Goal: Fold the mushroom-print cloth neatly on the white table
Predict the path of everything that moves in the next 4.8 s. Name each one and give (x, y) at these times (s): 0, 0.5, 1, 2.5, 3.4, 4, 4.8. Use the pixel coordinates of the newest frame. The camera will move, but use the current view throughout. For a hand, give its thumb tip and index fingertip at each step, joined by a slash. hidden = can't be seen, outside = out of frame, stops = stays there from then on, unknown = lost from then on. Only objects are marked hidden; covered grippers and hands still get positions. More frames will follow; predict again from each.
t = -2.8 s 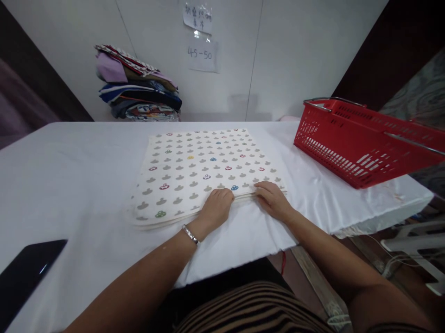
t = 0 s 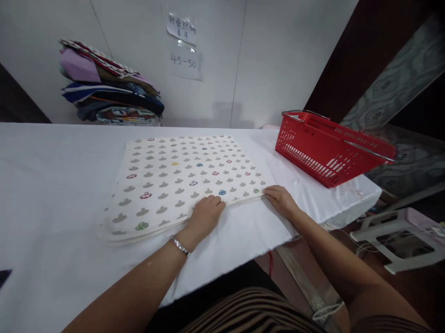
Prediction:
right hand: (266, 195)/(261, 193) (270, 194)/(265, 193) (266, 191)/(263, 191) (259, 197)/(254, 197) (260, 197)/(256, 197) (260, 199)/(253, 194) (259, 199)/(255, 200)

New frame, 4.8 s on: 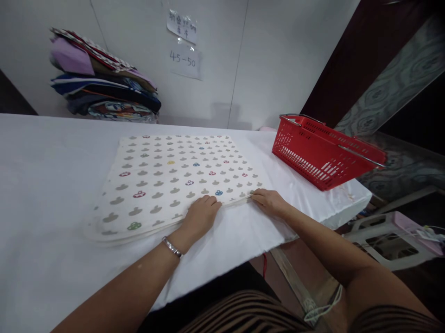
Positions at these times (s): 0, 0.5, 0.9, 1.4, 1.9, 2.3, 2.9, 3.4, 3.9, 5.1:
right hand: (256, 200)/(251, 202) (253, 200)/(252, 201) (252, 198)/(254, 202) (256, 204)/(253, 203) (256, 201)/(252, 200) (257, 201)/(253, 201) (254, 200)/(250, 200) (250, 200)/(251, 203) (252, 202)/(251, 204) (263, 191)/(270, 196)

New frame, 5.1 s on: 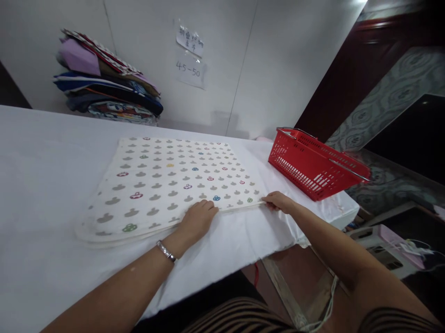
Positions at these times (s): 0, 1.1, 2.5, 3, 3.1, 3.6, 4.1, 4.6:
white mushroom-print cloth: (185, 178) (184, 180) (187, 189) (190, 188) stops
left hand: (212, 213)/(216, 216) (207, 216)/(213, 219) (152, 243)/(164, 236) (91, 260)/(93, 252) (94, 259)/(96, 252) (93, 249)/(100, 253) (89, 253)/(96, 258) (74, 258)/(78, 268)
right hand: (259, 199)/(266, 203) (261, 200)/(265, 201) (249, 214)/(242, 206) (126, 246)/(125, 243) (108, 251)/(113, 245) (108, 240)/(111, 248) (106, 251)/(107, 255) (109, 238)/(106, 243)

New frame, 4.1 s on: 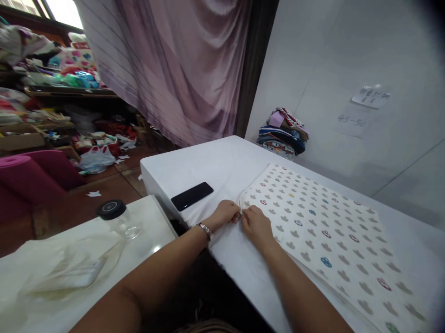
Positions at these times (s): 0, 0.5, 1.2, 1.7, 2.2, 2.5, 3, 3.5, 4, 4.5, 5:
left hand: (239, 211)/(239, 215) (235, 208)/(232, 213) (238, 209)/(237, 209) (241, 205)/(240, 206) unknown
right hand: (243, 216)/(241, 218) (248, 210)/(245, 212) (248, 211)/(243, 211) (245, 212)/(243, 209) (248, 212)/(244, 206) (248, 211)/(244, 206) (246, 211)/(242, 209) (248, 210)/(242, 209) (249, 210)/(244, 209) (244, 214)/(241, 212) (247, 218)/(244, 220)

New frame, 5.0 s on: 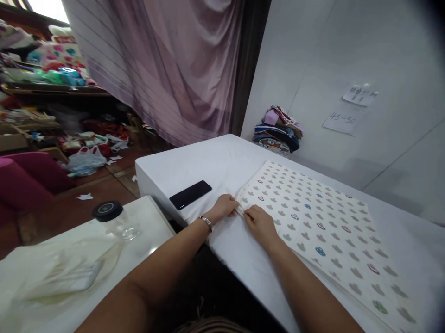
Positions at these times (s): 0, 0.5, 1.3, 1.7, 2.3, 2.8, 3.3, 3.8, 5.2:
left hand: (239, 206)/(237, 206) (236, 206)/(234, 200) (250, 199)/(252, 191) (249, 197)/(251, 190) (251, 198)/(252, 190) (262, 216)/(264, 206) (248, 216)/(250, 215) (249, 217)/(251, 218) (252, 217)/(254, 222)
right hand: (246, 214)/(243, 216) (243, 216)/(239, 217) (239, 220)/(234, 212) (273, 227)/(269, 216) (283, 242)/(285, 223) (293, 250)/(292, 229) (277, 234)/(271, 230) (266, 224)/(260, 224) (262, 226)/(258, 224)

